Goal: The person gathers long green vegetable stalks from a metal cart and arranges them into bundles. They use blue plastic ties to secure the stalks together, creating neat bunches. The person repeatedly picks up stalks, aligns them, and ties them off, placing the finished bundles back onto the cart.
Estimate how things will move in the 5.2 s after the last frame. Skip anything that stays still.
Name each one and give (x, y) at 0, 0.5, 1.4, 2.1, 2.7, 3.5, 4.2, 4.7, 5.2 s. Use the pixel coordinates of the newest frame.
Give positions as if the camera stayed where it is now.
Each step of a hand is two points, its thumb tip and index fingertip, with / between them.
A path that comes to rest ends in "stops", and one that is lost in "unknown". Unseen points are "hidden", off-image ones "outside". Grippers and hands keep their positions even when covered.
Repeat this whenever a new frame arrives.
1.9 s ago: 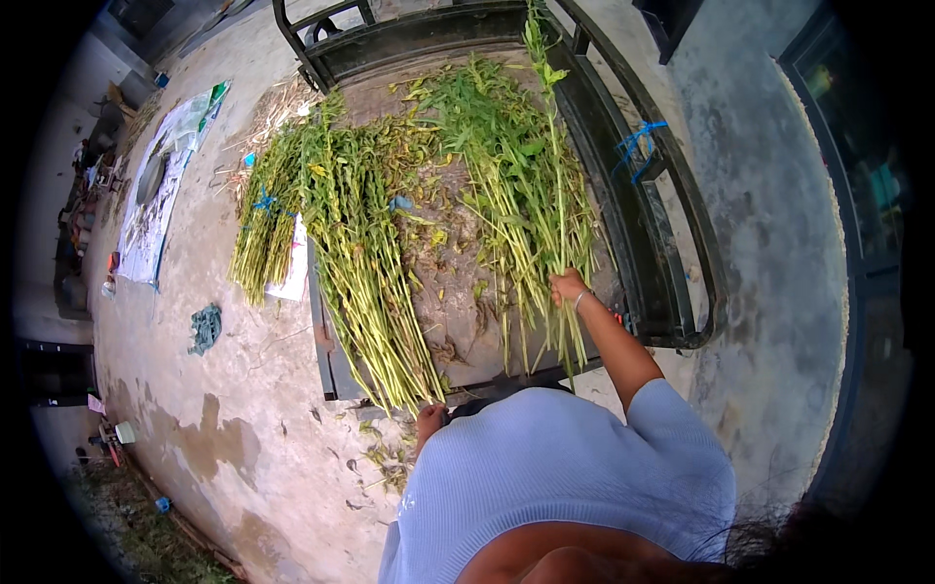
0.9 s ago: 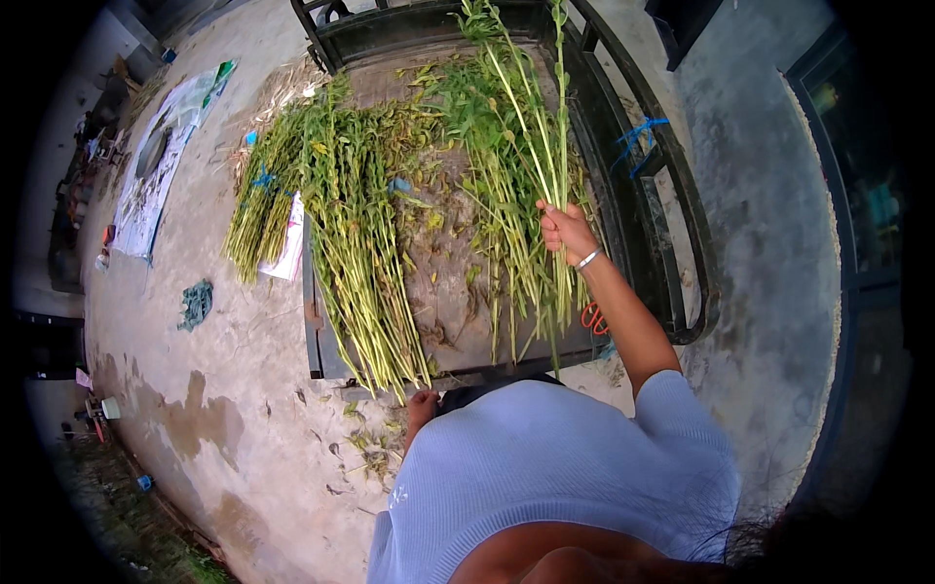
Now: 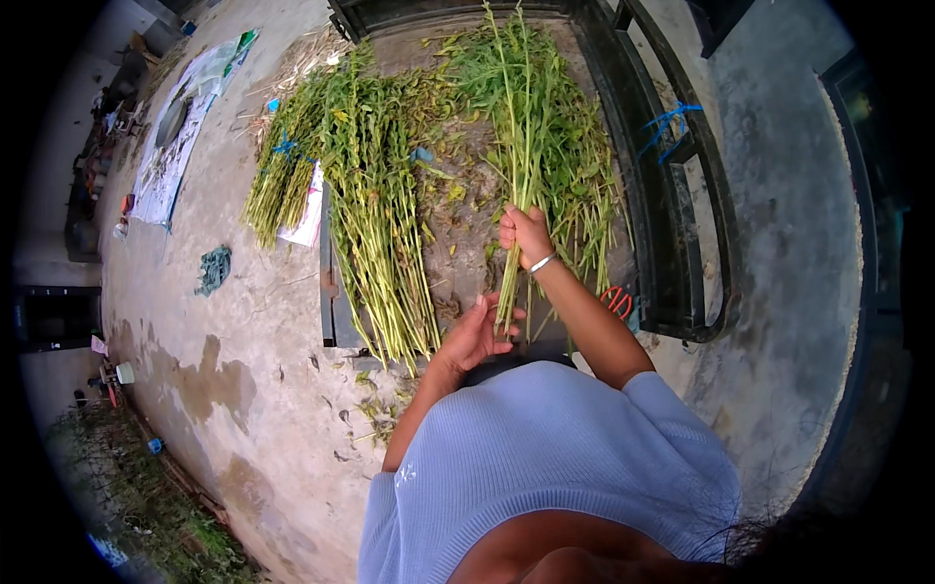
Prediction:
bunch of green stalks with few leaves: (522, 172) (508, 209) (342, 170) (361, 223) (367, 222) hidden hidden hidden hidden
bunch of leafy green stalks: hidden hidden hidden hidden hidden (536, 180) (523, 170) (573, 126) (562, 163)
left hand: (481, 293)/(510, 296) (467, 304)/(487, 314) (376, 250)/(372, 255) (395, 290)/(381, 293) (394, 302)/(367, 298) (425, 375)/(419, 377) (438, 386)/(435, 390) (445, 381)/(445, 385) (445, 374)/(446, 377)
right hand: (506, 207)/(510, 216) (483, 274)/(485, 277) (468, 329)/(472, 299) (583, 384)/(589, 384) (581, 373)/(583, 372) (563, 244)/(567, 249) (529, 246)/(544, 242) (593, 192)/(582, 199) (576, 235)/(576, 255)

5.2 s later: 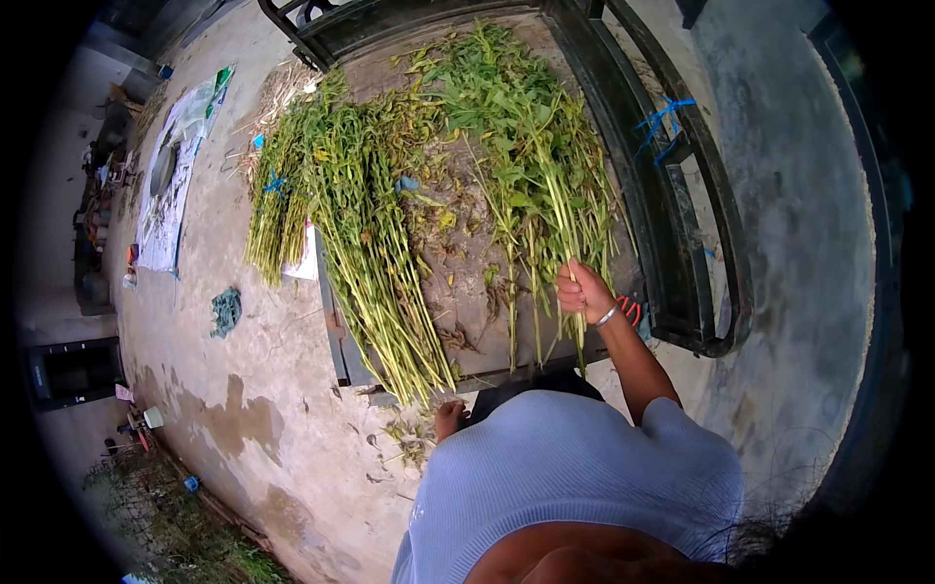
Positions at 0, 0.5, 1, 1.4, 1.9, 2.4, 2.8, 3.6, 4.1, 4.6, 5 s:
bunch of leafy green stalks: (549, 182) (551, 228) (559, 239) (564, 235) (522, 218) (500, 228) (504, 235) (531, 226) (508, 237) (531, 231) (526, 240)
left hand: (460, 402)/(461, 403) (515, 356)/(508, 349) (528, 345)/(520, 347) (524, 344)/(507, 335) (536, 306)/(537, 309) (457, 329)/(475, 343) (441, 368)/(462, 385) (444, 390)/(452, 396) (458, 385)/(457, 395) (454, 403)/(456, 398) (458, 396)/(443, 384)
right hand: (572, 260)/(574, 282) (572, 308)/(566, 325) (560, 324)/(562, 331) (571, 320)/(574, 331) (510, 348)/(516, 321) (527, 278)/(549, 232) (526, 330)/(500, 288) (575, 223)/(609, 178) (561, 317)/(559, 329) (584, 204)/(596, 212) (545, 272)/(567, 273)

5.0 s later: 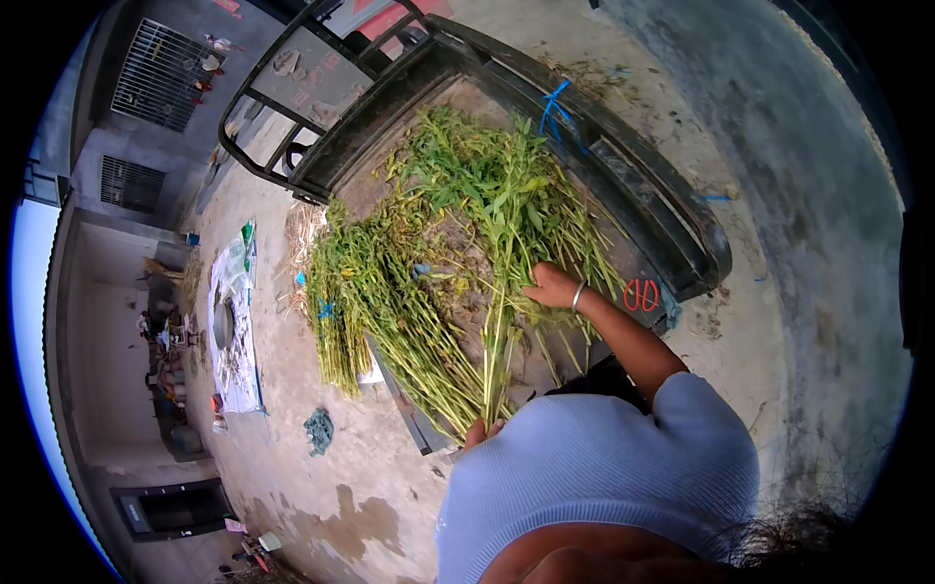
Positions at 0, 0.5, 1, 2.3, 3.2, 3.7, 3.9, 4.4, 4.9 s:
bunch of leafy green stalks: (505, 274) (503, 259) (465, 290) (515, 300) (518, 298) (523, 307) (530, 305) (523, 301) (503, 306)
handful of green leaves: hidden (547, 363) (764, 371) (761, 359) stops
left hand: (496, 423)/(484, 419) (497, 403)/(500, 402) (478, 405)/(478, 409) (508, 425)/(496, 421) (480, 443)/(473, 441) (482, 448)/(485, 454) (481, 449)/(485, 454) (482, 457)/(485, 461) (478, 463)/(481, 466)
right hand: (521, 292)/(542, 285) (552, 377)/(561, 366) (689, 380)/(703, 364) (539, 291)/(542, 290) (537, 271)/(529, 232) (541, 259)/(538, 254) (564, 211)/(569, 213) (536, 255)/(546, 243) (573, 190)/(582, 192)

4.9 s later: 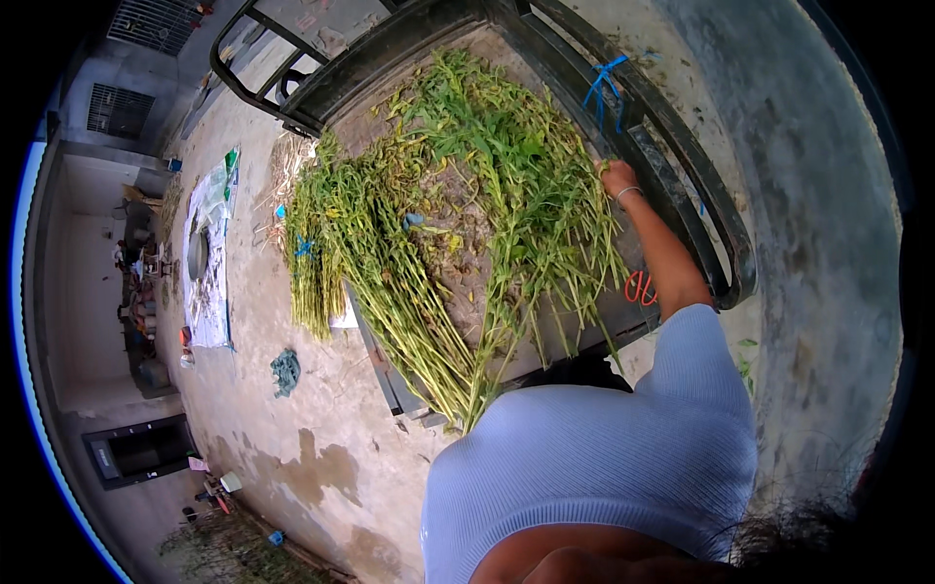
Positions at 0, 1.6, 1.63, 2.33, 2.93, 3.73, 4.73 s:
bunch of leafy green stalks: (508, 274) (485, 249) (479, 246) (461, 259) (414, 211) (496, 217) (504, 240)
a few long leafy green stalks: hidden hidden hidden hidden (571, 278) (560, 238) (527, 249)
left hand: (459, 438)/(462, 441) (462, 384)/(463, 382) (458, 382)/(459, 381) (455, 382)/(457, 378) (455, 317)/(454, 313) (531, 308)/(528, 313) (565, 350)/(559, 346)
right hand: (604, 166)/(612, 171) (622, 193)/(617, 201) (624, 198)/(620, 206) (589, 267)/(593, 283) (647, 404)/(648, 403) (584, 299)/(596, 294) (537, 273)/(547, 283)

